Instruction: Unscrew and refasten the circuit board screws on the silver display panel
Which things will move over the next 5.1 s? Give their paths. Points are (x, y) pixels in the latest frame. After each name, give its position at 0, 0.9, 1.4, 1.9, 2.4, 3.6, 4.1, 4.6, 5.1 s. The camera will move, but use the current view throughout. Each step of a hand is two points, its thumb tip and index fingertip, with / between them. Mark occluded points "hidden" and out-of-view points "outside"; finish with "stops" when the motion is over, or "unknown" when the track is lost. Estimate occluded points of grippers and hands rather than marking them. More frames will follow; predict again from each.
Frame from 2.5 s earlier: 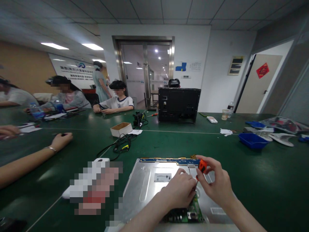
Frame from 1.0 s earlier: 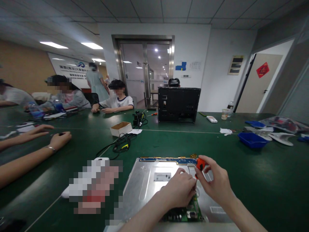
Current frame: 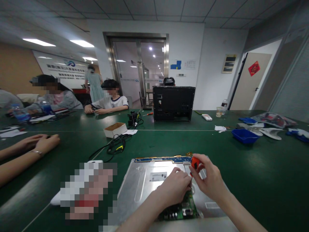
right hand: (192, 166)/(191, 157) (191, 166)/(189, 156) (192, 166)/(190, 156) (192, 166)/(189, 156) (194, 165)/(190, 151) (192, 165)/(190, 154) (192, 165)/(192, 155) stops

